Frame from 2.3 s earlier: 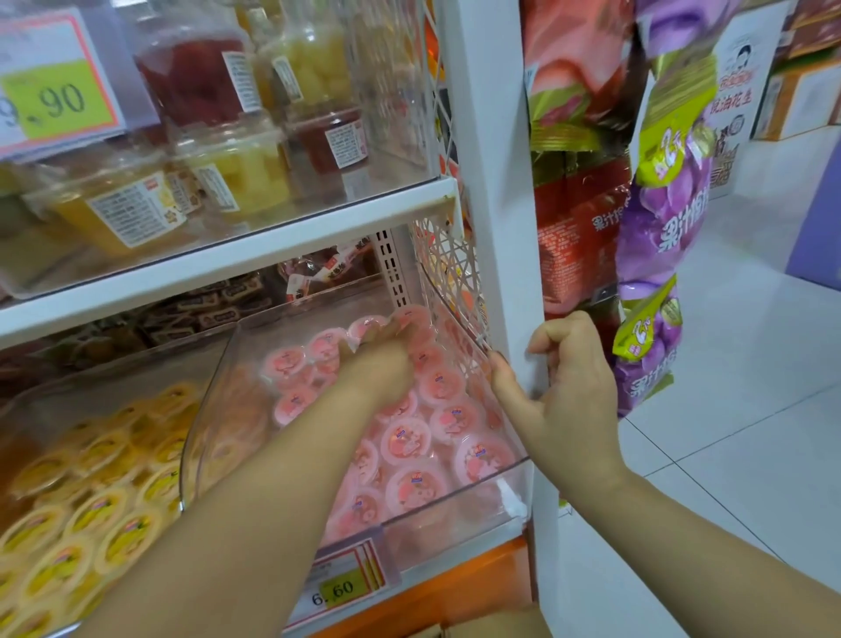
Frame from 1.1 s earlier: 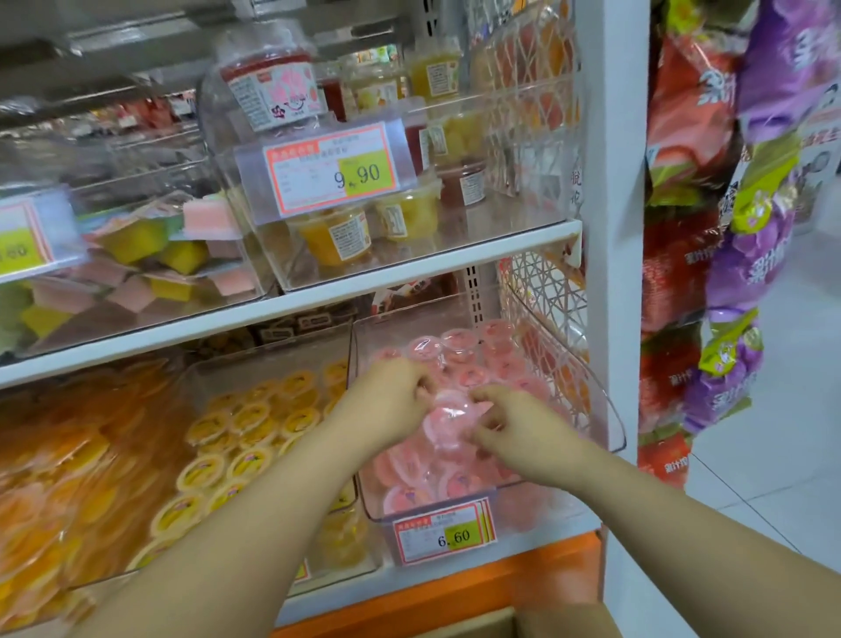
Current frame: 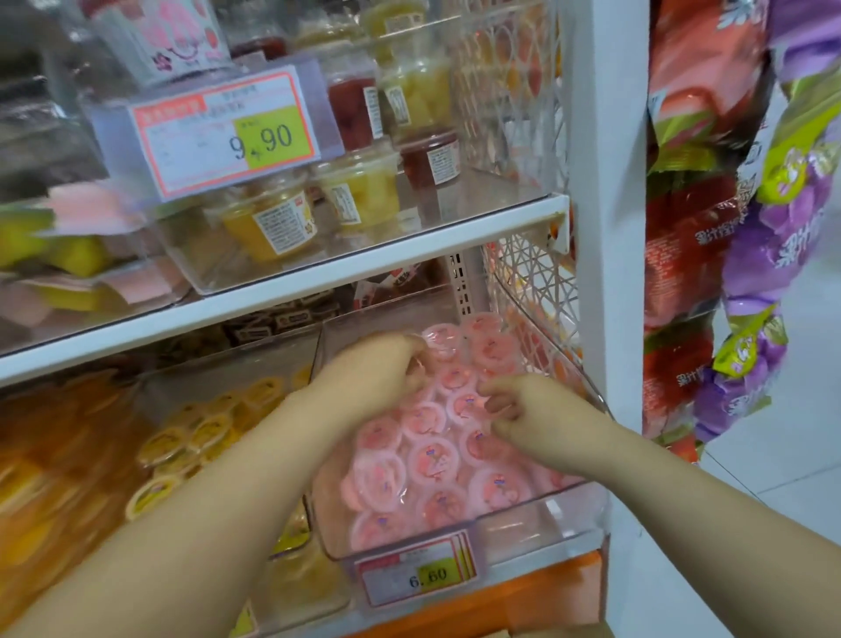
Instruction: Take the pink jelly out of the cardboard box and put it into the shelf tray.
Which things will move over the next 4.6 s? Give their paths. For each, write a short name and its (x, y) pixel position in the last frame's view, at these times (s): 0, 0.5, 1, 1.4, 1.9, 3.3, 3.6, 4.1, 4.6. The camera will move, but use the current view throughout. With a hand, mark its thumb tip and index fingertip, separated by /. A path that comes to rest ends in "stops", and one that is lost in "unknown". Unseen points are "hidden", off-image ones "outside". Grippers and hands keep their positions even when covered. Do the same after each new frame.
pink jelly cup: (442, 343) (395, 353) hidden hidden hidden hidden hidden hidden hidden
pink jelly cup: (376, 481) (374, 449) (439, 355) (448, 364) (440, 370) hidden hidden hidden hidden
left hand: (425, 376)/(436, 365) (372, 456)/(364, 446) (422, 356)/(425, 367) (432, 374)/(437, 373) (419, 364)/(425, 348) outside outside outside outside
right hand: (489, 414)/(468, 381) (421, 451)/(400, 425) (476, 438)/(487, 413) (478, 436)/(485, 411) (473, 429)/(458, 406) outside outside outside outside

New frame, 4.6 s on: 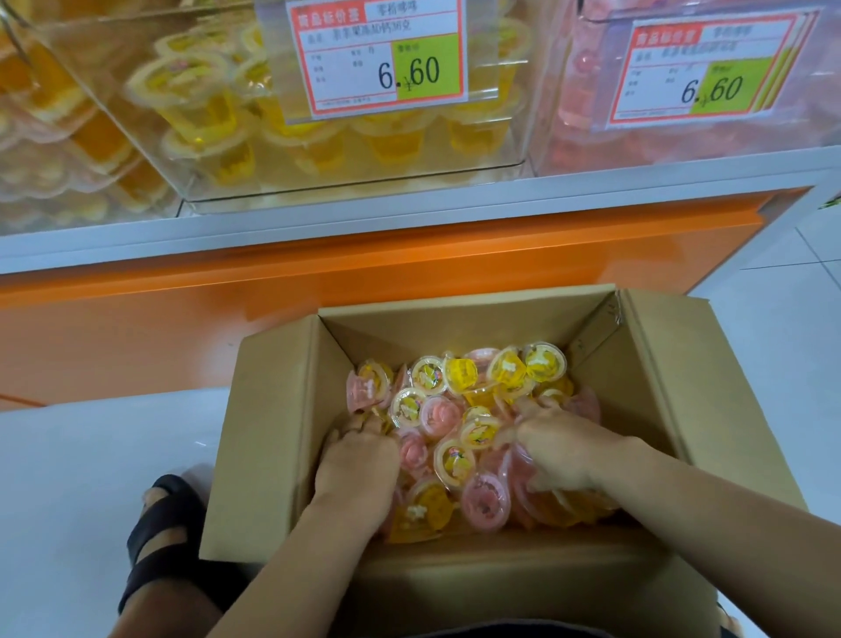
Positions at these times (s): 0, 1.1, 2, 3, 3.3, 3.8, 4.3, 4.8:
small handful of pink jelly cups: hidden (408, 457) (411, 467) hidden outside outside outside hidden
handful of pink jelly cups: (520, 460) (503, 459) (517, 464) hidden outside outside outside hidden
left hand: (379, 463)/(394, 438) (386, 492)/(395, 465) (423, 465)/(422, 433) unknown
right hand: (521, 479)/(484, 438) (505, 480)/(466, 445) (516, 492)/(494, 447) outside outside outside outside outside

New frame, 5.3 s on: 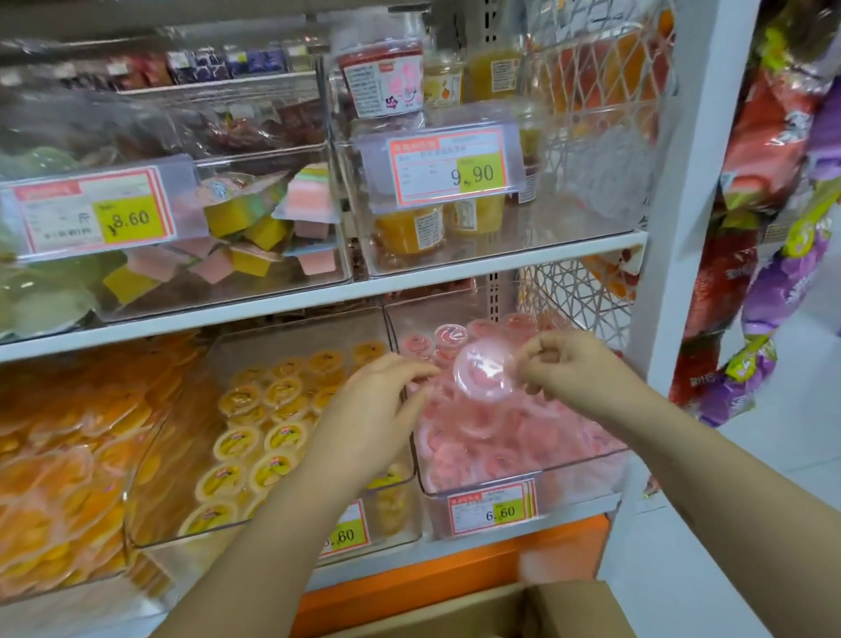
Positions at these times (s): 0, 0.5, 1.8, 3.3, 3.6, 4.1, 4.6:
pink jelly cup: (485, 370) (451, 353) hidden hidden hidden hidden hidden
pink jelly cup: hidden hidden (446, 465) (445, 440) (449, 399) (444, 405) (435, 384)
left hand: (433, 385)/(446, 368) (414, 408)/(426, 383) (416, 413)/(419, 387) (417, 403)/(415, 365) (447, 399)/(455, 362) (439, 376)/(444, 376) (396, 386)/(413, 372)
right hand: (513, 373)/(513, 377) (468, 363)/(468, 362) (482, 423)/(448, 380) (453, 437)/(439, 421) (467, 380)/(455, 394) (442, 393)/(445, 368) (454, 390)/(456, 391)

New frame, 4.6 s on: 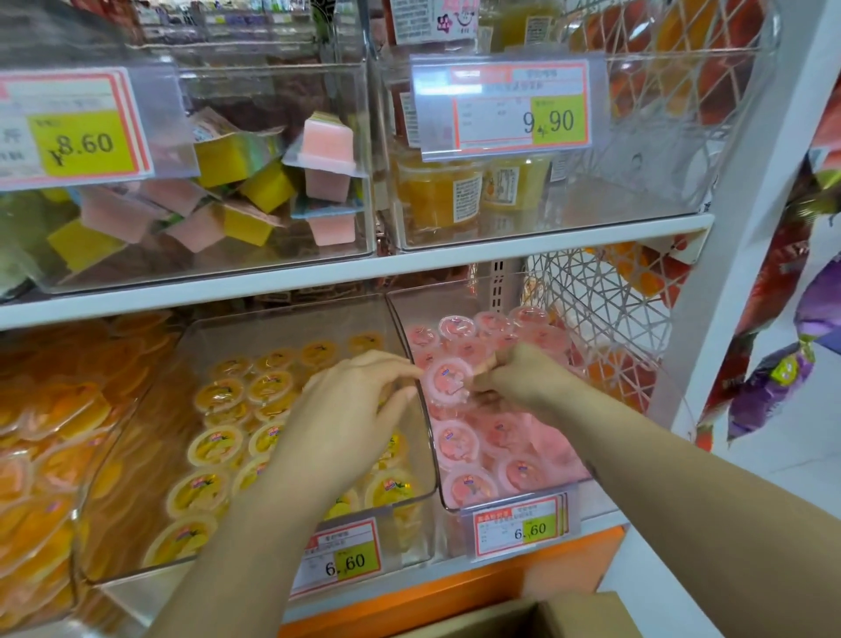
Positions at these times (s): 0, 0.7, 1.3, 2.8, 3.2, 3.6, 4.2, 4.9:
pink jelly cup: hidden hidden (522, 385) (490, 381) stops
pink jelly cup: hidden hidden hidden hidden (582, 438) (576, 415) (559, 359) (531, 377)
left hand: (413, 384)/(430, 368) (409, 383)/(427, 364) (514, 389)/(514, 337) (438, 375)/(460, 352) (536, 422)/(566, 399) (590, 413)/(585, 407) (561, 366)/(547, 353) (481, 429)/(498, 370)
right hand: (469, 389)/(472, 390) (502, 394)/(493, 373) (528, 366)/(508, 373) (581, 429)/(582, 403) (585, 460)/(566, 395) (567, 443)/(542, 370) (563, 374)/(567, 375) (547, 378)/(541, 353)

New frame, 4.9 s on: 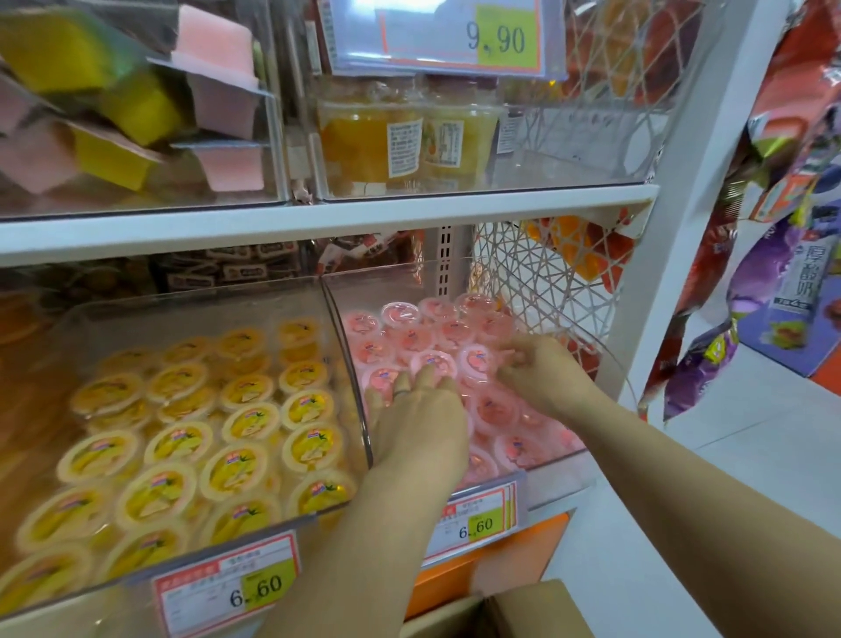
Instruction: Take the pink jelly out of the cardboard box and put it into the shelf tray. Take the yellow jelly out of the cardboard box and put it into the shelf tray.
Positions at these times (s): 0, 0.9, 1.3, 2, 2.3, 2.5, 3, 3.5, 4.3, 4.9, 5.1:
handful of yellow jelly cups: hidden outside outside outside outside outside outside outside hidden (82, 488) (127, 497)
left hand: (425, 419)/(443, 356) outside outside outside outside outside outside outside outside (128, 523)/(100, 405) (142, 509)/(118, 415)
right hand: (494, 364)/(487, 339) (486, 630)/(470, 615) outside outside outside outside outside outside outside (111, 513)/(57, 449) (143, 515)/(110, 446)

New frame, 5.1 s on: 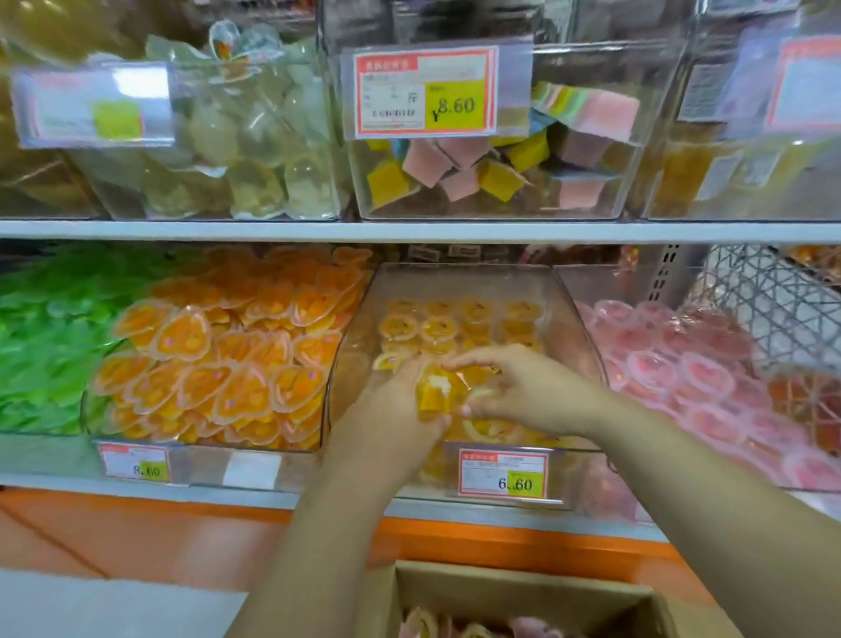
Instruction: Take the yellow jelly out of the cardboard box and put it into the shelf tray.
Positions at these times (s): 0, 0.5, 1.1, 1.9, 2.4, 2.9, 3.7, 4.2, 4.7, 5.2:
yellow jelly cup: hidden (503, 418) (444, 391) (510, 321) hidden hidden hidden hidden hidden hidden
yellow jelly cup: hidden hidden hidden (468, 384) (468, 384) (508, 352) (574, 443) (586, 450) (515, 319) (526, 334)
left hand: (448, 406)/(435, 343) (434, 439)/(438, 406) (429, 385)/(433, 380) (390, 388)/(406, 373) (392, 398)/(408, 381) (416, 402)/(432, 383) (548, 452)/(543, 446) (539, 423)/(537, 430) (490, 321)/(495, 330) (522, 334)/(510, 319)
right hand: (452, 409)/(431, 361) (499, 410)/(496, 390) (455, 383)/(465, 376) (501, 329)/(497, 320) (487, 323)/(486, 308) (529, 360)/(516, 329) (604, 434)/(543, 378) (562, 447)/(533, 399) (593, 368)/(581, 338) (594, 363)/(582, 334)

